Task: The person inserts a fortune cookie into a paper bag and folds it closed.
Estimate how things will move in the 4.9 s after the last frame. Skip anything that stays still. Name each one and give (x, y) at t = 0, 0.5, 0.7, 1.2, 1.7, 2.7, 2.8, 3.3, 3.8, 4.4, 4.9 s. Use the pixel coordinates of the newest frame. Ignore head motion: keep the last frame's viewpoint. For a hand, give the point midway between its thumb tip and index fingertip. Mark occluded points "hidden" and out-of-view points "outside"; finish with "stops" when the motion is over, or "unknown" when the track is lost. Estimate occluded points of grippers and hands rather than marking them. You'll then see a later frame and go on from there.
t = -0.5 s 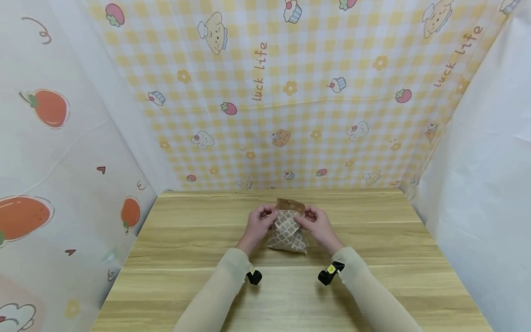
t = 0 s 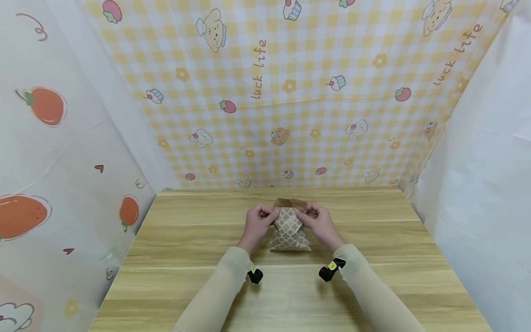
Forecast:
patterned brown paper bag: (290, 227) (291, 230) (288, 230) (287, 230) (292, 232) (289, 239) stops
right hand: (297, 215) (294, 211) (293, 211) (300, 216) (299, 215) (297, 213) (298, 213) (302, 217) (297, 217) (283, 218) (284, 216)

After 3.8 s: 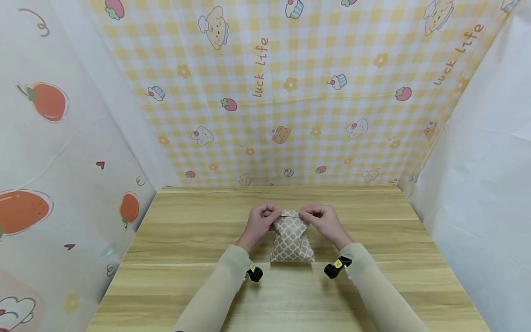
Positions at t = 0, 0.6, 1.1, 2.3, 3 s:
patterned brown paper bag: (291, 237) (290, 236) (289, 237) (286, 228) (285, 229)
right hand: (297, 215) (283, 216) (284, 214) (296, 209) (297, 210)

